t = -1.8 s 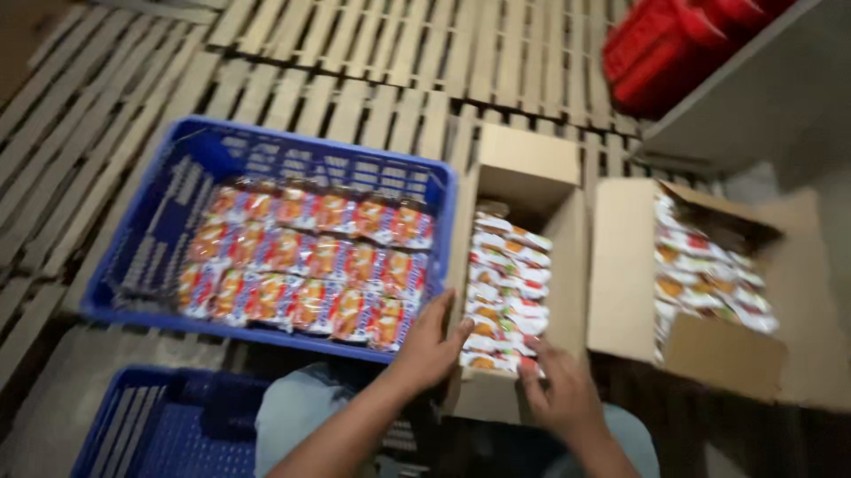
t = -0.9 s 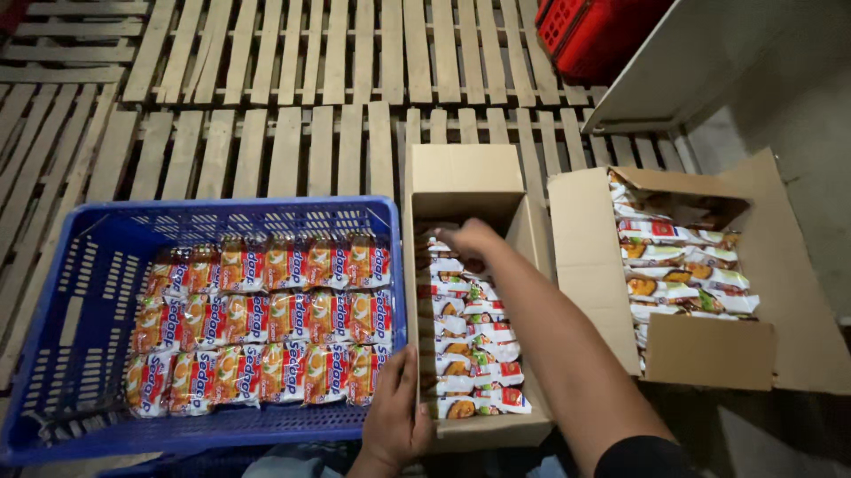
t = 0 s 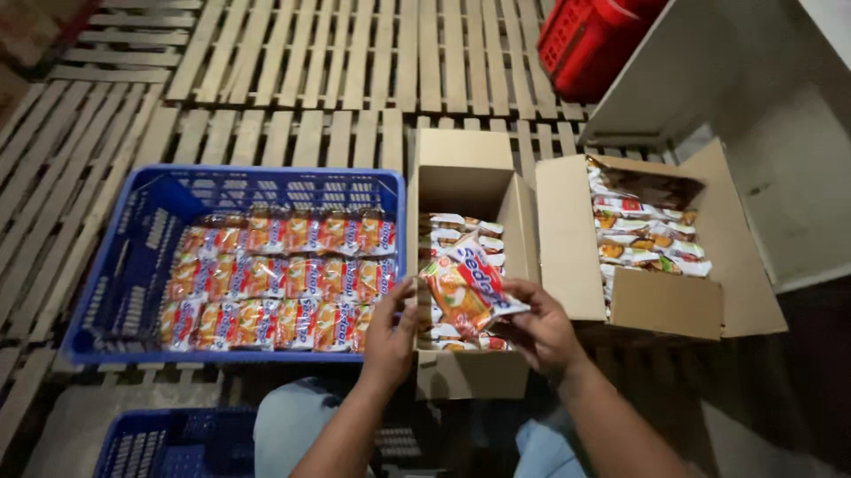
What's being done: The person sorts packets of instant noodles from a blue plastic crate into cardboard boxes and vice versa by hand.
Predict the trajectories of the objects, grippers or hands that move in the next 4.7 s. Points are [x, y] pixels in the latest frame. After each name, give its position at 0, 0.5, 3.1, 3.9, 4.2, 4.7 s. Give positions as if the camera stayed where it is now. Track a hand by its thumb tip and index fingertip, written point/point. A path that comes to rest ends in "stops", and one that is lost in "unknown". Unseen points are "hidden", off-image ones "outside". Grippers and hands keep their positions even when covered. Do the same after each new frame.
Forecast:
Sedaap instant noodle packet: [468, 285] [401, 320] [227, 232] stops
left hand: [412, 313]/[409, 289] [383, 300]/[374, 283] [252, 234]/[260, 221] [435, 344]/[430, 308] [428, 342]/[409, 297] [426, 345]/[411, 298]
right hand: [504, 326]/[497, 290] [423, 343]/[443, 328] [399, 335]/[398, 308] [524, 277]/[520, 268] [477, 225]/[474, 220] [481, 250]/[480, 247]

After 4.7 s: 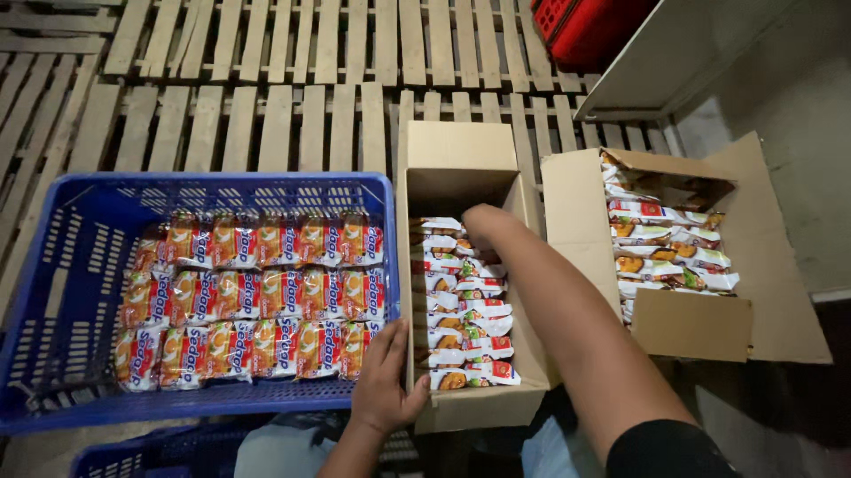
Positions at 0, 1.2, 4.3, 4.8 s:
Sedaap instant noodle packet: [469, 234] [420, 334] [124, 244] [137, 242]
left hand: [426, 384]/[407, 329] [410, 381]/[374, 338] [153, 249]/[157, 241] [172, 250]/[177, 235]
right hand: [482, 259]/[481, 254] [431, 385]/[451, 349] unknown

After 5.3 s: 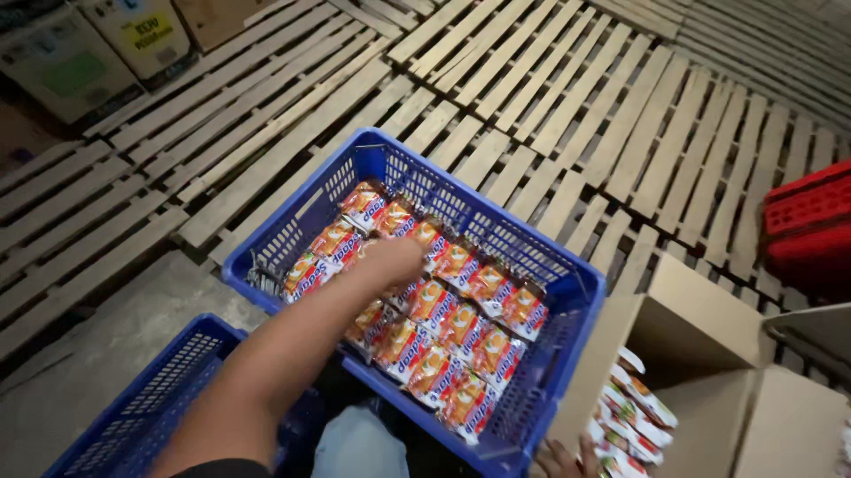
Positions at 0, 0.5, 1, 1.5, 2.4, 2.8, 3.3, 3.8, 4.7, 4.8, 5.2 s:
Sedaap instant noodle packet: [654, 408] [654, 408] [654, 408] [643, 400] outside outside [458, 385] [476, 356] [505, 356] stops
left hand: [416, 278]/[421, 273] outside/[568, 456] outside/[553, 451] outside/[549, 453] outside/[557, 465] outside [439, 410]/[435, 362] [460, 359]/[463, 338] [496, 354]/[489, 340] [494, 356]/[490, 343] [571, 432]/[565, 396]

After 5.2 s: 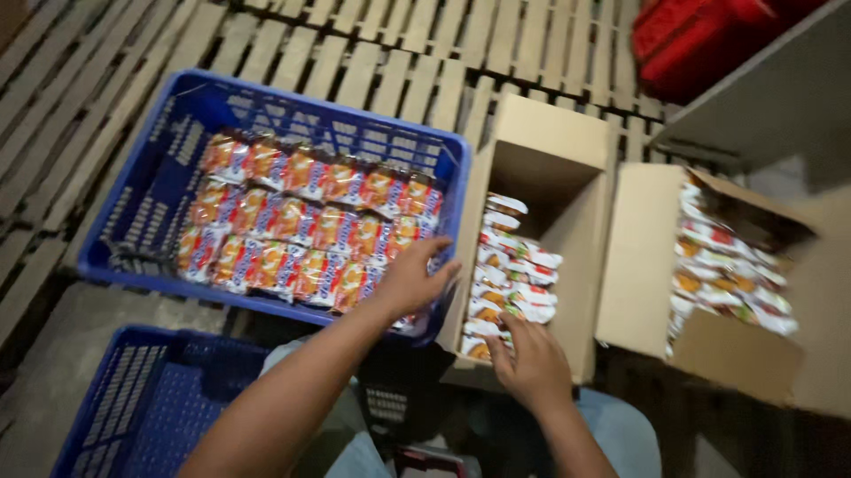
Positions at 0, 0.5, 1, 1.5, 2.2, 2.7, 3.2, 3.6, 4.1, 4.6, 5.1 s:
Sedaap instant noodle packet: [537, 256] [537, 256] [531, 252] [532, 250] [511, 349] [459, 374] [358, 272] [339, 236] [370, 238] stops
left hand: [458, 272]/[452, 248] [488, 385]/[464, 290] [481, 384]/[458, 288] [484, 386]/[459, 289] [487, 365]/[478, 323] [434, 396]/[442, 337] [343, 300]/[333, 258] [319, 247]/[322, 222] [353, 251]/[352, 231] [362, 246]/[358, 236] [464, 311]/[457, 279]
right hand: [493, 346]/[502, 323] [547, 315]/[545, 300] [532, 274]/[532, 267] [542, 274]/[539, 252] [556, 392]/[547, 350] [475, 386]/[474, 346] [439, 353]/[464, 293] [445, 350]/[471, 296] [455, 373]/[485, 312] [450, 361]/[479, 304] [467, 397]/[483, 358]

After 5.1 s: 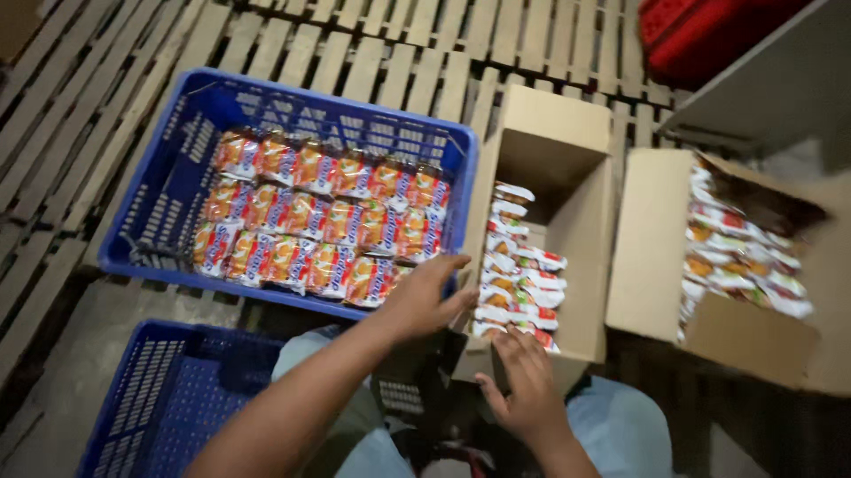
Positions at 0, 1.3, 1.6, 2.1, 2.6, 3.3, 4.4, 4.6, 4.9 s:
Sedaap instant noodle packet: [540, 259] [532, 265] [551, 265] [527, 335] [501, 331] [464, 301] [318, 223] [332, 221] [346, 223]
left hand: [475, 297]/[467, 267] [473, 365]/[456, 291] [464, 334]/[457, 287] [505, 327]/[506, 314] [481, 347]/[465, 297] [403, 337]/[394, 275] [310, 234]/[302, 213] [324, 230]/[320, 208] [343, 228]/[336, 219]
right hand: [482, 381]/[496, 343] [548, 299]/[543, 289] [546, 276]/[554, 261] [529, 407]/[528, 370] [504, 384]/[539, 327] [487, 339]/[487, 287] [475, 343]/[489, 288] [478, 350]/[500, 294] [479, 349]/[503, 296]

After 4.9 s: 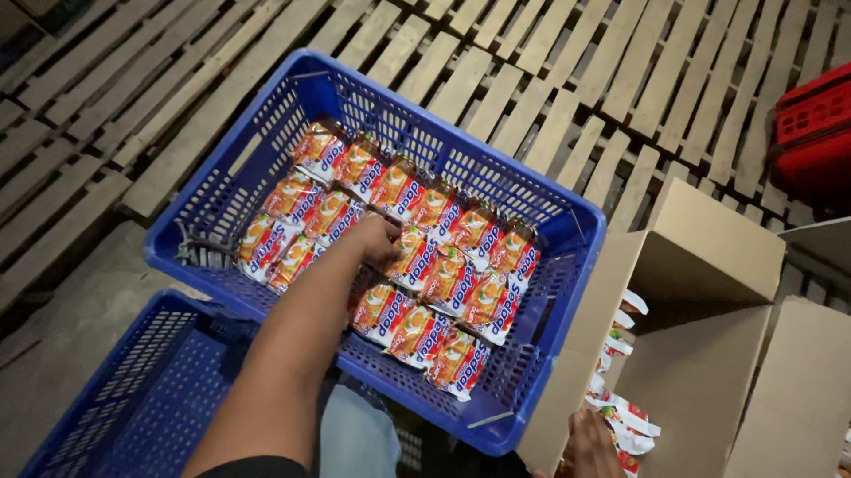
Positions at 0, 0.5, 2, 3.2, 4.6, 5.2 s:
Sedaap instant noodle packet: [633, 416] [633, 416] [624, 428] outside [354, 235] [370, 238]
left hand: [408, 263]/[401, 248] [400, 277]/[399, 267] outside/[532, 403] outside [344, 241]/[338, 230] [363, 243]/[353, 242]
right hand: [534, 474]/[582, 423] [536, 468]/[577, 416] [642, 445]/[633, 441] outside [524, 466]/[584, 420] [525, 470]/[585, 424]

